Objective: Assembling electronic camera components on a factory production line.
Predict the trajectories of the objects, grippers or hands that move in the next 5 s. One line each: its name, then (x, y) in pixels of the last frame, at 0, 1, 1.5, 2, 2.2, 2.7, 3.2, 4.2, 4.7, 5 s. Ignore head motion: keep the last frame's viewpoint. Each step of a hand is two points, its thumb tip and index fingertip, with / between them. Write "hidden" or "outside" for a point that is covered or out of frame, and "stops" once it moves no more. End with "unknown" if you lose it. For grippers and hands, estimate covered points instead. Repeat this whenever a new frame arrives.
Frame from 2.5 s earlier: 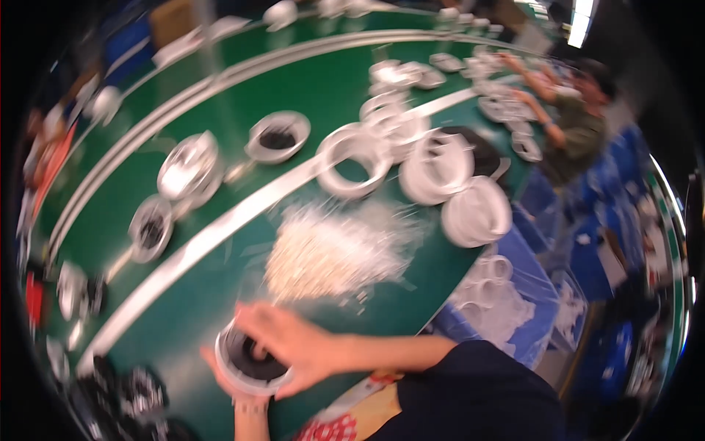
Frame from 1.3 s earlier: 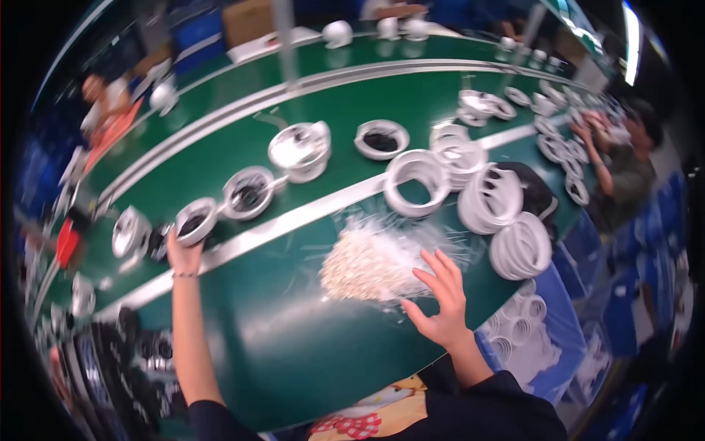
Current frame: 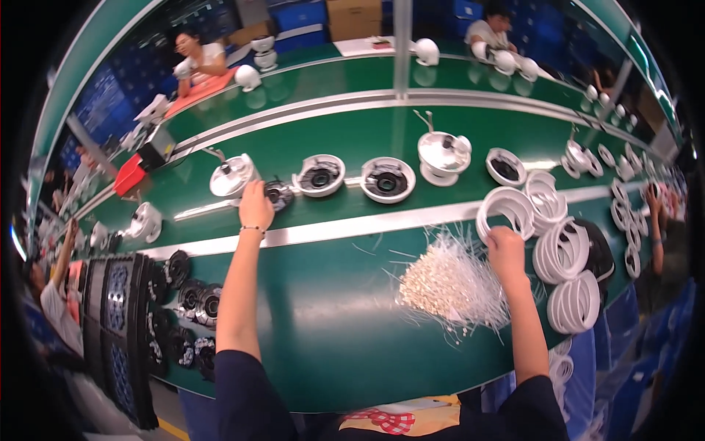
black disc with circuit board: (277, 195) (288, 312) (293, 294) (336, 326) (326, 343) (315, 316) (316, 311) (283, 215) (317, 195) (317, 195)
white plastic ring: (506, 215) (352, 377) (355, 323) (338, 326) (328, 342) (310, 316) (313, 311) (286, 214) (317, 194) (317, 194)
left hand: (266, 197)/(263, 181) (313, 284)/(300, 268) (313, 304)/(281, 277) (320, 301)/(356, 292) (311, 303)/(356, 298) (293, 308)/(331, 289) (297, 299)/(329, 283) (269, 204)/(284, 197) (252, 193)/(235, 196) (282, 244)/(259, 223)
right hand: (492, 240)/(492, 235) (390, 387)/(371, 336) (364, 357)/(383, 283) (345, 355)/(374, 285) (344, 365)/(357, 295) (330, 352)/(338, 276) (330, 348)/(351, 276) unknown

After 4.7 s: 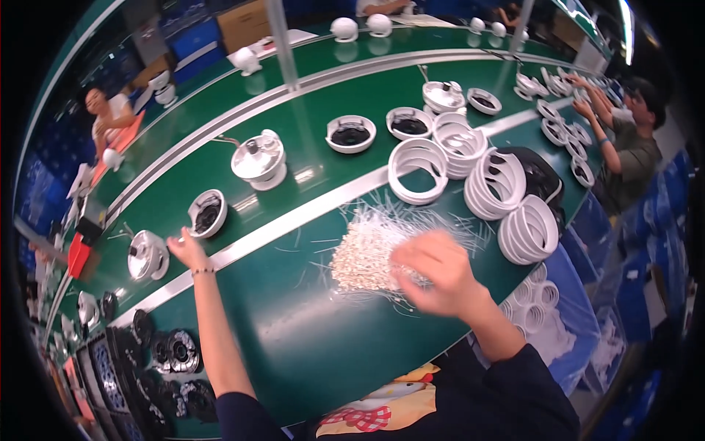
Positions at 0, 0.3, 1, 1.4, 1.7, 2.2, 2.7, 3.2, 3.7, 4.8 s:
black disc with circuit board: (182, 351) (182, 351) (186, 337) (243, 328) (284, 321) (280, 318) (304, 322) (306, 333) (303, 335) (315, 324)
white plastic ring: (418, 170) (424, 168) (393, 189) (334, 356) (336, 361) (340, 348) (306, 320) (304, 333) (298, 335) (314, 325)
left hand: (184, 226)/(171, 234) (215, 266)/(190, 254) (197, 355)/(183, 344) (245, 335)/(231, 327) (269, 319)/(247, 302) (267, 313)/(261, 304) (283, 335)/(303, 305) (279, 312)/(310, 298) (255, 318)/(307, 301) (285, 305)/(312, 298)
right hand: (402, 271)/(400, 260) (419, 197)/(425, 194) (415, 235)/(428, 222) (364, 368)/(371, 349) (356, 401)/(322, 345) (365, 378)/(332, 314) (317, 357)/(325, 276) (316, 370)/(317, 291) (324, 369)/(297, 295) (351, 332)/(341, 334)

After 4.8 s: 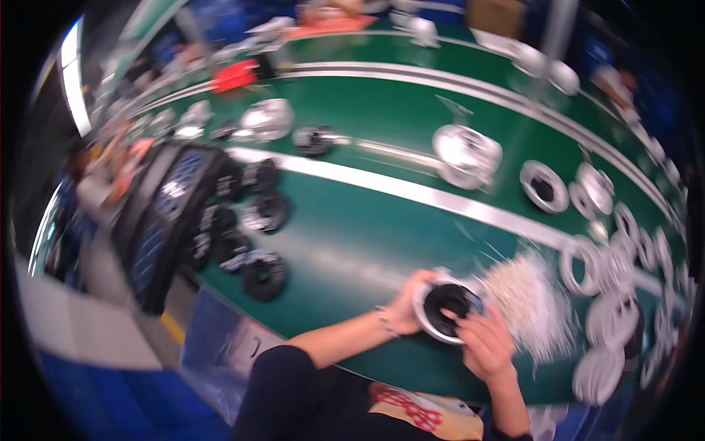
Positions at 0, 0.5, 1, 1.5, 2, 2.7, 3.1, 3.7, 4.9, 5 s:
black disc with circuit board: (449, 308) (457, 317) (415, 149) (429, 143) stops
white plastic ring: (449, 308) (456, 317) (414, 148) (429, 143) stops
black disc with circuit board: (315, 140) (315, 140) (315, 140) (315, 140) (359, 150) (402, 204) (388, 218) (378, 226) (469, 276) (465, 282)
white plastic ring: (582, 266) (582, 266) (582, 266) (582, 266) (582, 266) (584, 266) (453, 284) (430, 313) (477, 276) (469, 283)
left hand: (433, 272)/(458, 285) (450, 277)/(473, 295) (399, 141)/(401, 137) (385, 120)/(379, 107) (340, 133)/(331, 133) (367, 215)/(369, 201) (360, 230)/(374, 209) (407, 246)/(402, 206) (420, 282)/(453, 268) (412, 249)/(453, 261)
right hand: (467, 335)/(463, 331) (482, 342)/(479, 328) (581, 316)/(600, 297) (572, 311)/(577, 305) (572, 302)/(580, 295) (574, 289)/(581, 286) (462, 331)/(482, 312) (425, 356)/(440, 295) (435, 316)/(490, 249) (430, 325)/(481, 248)

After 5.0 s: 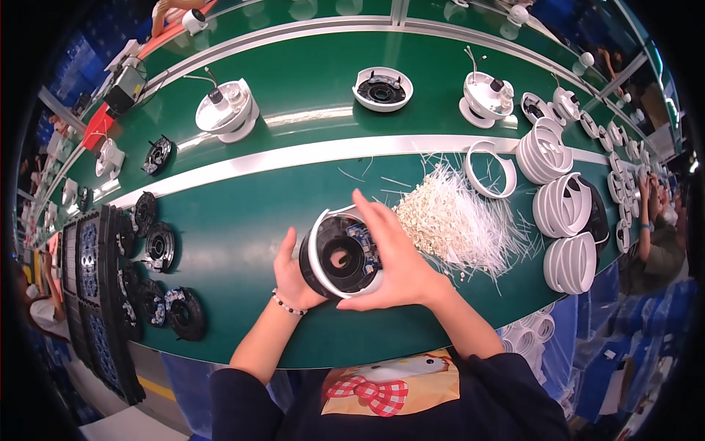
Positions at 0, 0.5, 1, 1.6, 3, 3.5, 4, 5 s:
black disc with circuit board: (339, 256) (338, 257) (344, 257) (364, 249) (514, 110) stops
white plastic ring: (347, 252) (341, 257) (344, 259) (363, 249) (514, 110) stops
black disc with circuit board: (157, 155) (157, 155) (157, 155) (157, 155) (157, 155) (157, 155) (157, 155) (290, 122)
white plastic ring: (490, 170) (490, 170) (490, 170) (490, 170) (358, 293) (363, 298) (365, 294) (364, 285)
left hand: (291, 227)/(343, 218) (306, 231)/(343, 222) (298, 228)/(347, 224) (317, 243)/(351, 224) (234, 122)/(223, 111) (240, 119)/(233, 117) (52, 315)/(49, 288) (273, 123)/(264, 106)
right hand: (347, 300)/(362, 194) (342, 305)/(355, 209) (343, 305)/(352, 217) (343, 294)/(376, 212) (391, 314)/(389, 310) (390, 319)/(388, 294) (391, 311)/(385, 287) (354, 325)/(363, 257)

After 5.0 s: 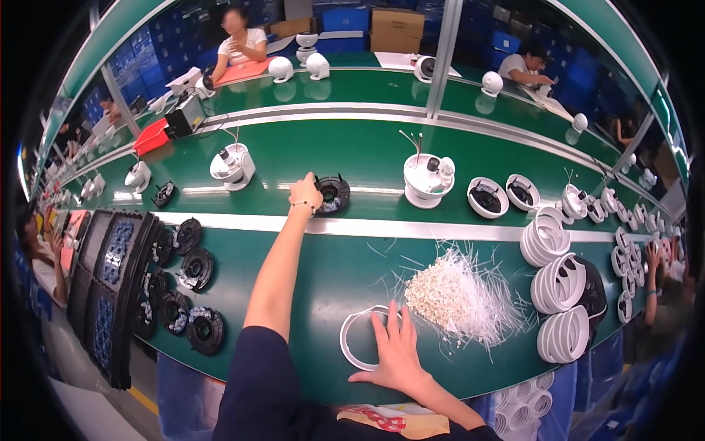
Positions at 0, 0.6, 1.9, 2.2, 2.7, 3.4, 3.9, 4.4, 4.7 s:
black disc with circuit board: (331, 194) (373, 275) (356, 296) (360, 294) (359, 301) (346, 298) (338, 301) (366, 313) (377, 323)
white plastic ring: (372, 337) (392, 279) (367, 296) (361, 292) (357, 302) (345, 298) (341, 297) (368, 313) (378, 323)
left hand: (314, 191)/(309, 175) (367, 292)/(355, 268) (325, 276)/(361, 274) (330, 275)/(365, 274) (339, 278)/(370, 267) (341, 289)/(361, 259) (327, 270)/(357, 269) (353, 285)/(379, 294) (365, 291)/(381, 300)
right hand: (357, 372)/(375, 315) (372, 311)/(424, 252) (354, 330)/(398, 269) (344, 338)/(384, 271) (360, 337)/(395, 261) (342, 328)/(383, 266) (355, 327)/(358, 294) (384, 336)/(377, 325) (386, 351)/(381, 346)

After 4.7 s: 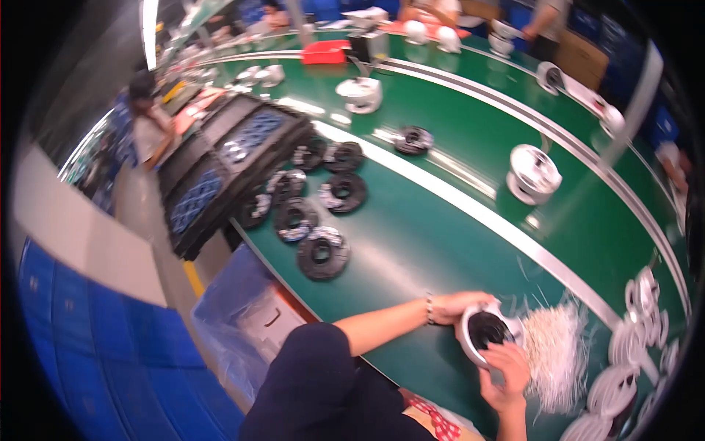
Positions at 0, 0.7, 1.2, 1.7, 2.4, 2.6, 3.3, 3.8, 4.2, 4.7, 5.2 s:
black disc with circuit board: (488, 333) (522, 173) (563, 195) stops
white plastic ring: (489, 334) (522, 173) (563, 195) stops
black disc with circuit board: (413, 140) (413, 140) (429, 147) (424, 151) (453, 214) (449, 242) (441, 234) (476, 286) (465, 291) stops
white plastic ring: hidden (599, 431) (599, 431) (599, 429) (568, 374) (475, 353) (450, 340) (491, 293) (476, 292) (462, 298) (462, 293)
left hand: (487, 297)/(493, 312) (468, 160)/(465, 160) (419, 131)/(414, 118) (415, 136)/(415, 133) (433, 204)/(444, 199) (430, 234)/(441, 220) (416, 215)/(432, 211) (462, 279)/(481, 275) (454, 258)/(481, 269) (432, 247)/(479, 272) (434, 256)/(470, 273)
right hand: (481, 363)/(485, 357) (565, 420)/(581, 415) outside (582, 430)/(591, 431) (542, 407)/(546, 405) (447, 378)/(453, 378) (427, 371)/(460, 313) (459, 315)/(526, 277) (446, 326)/(513, 266) (446, 334)/(491, 266) (437, 325)/(499, 271)

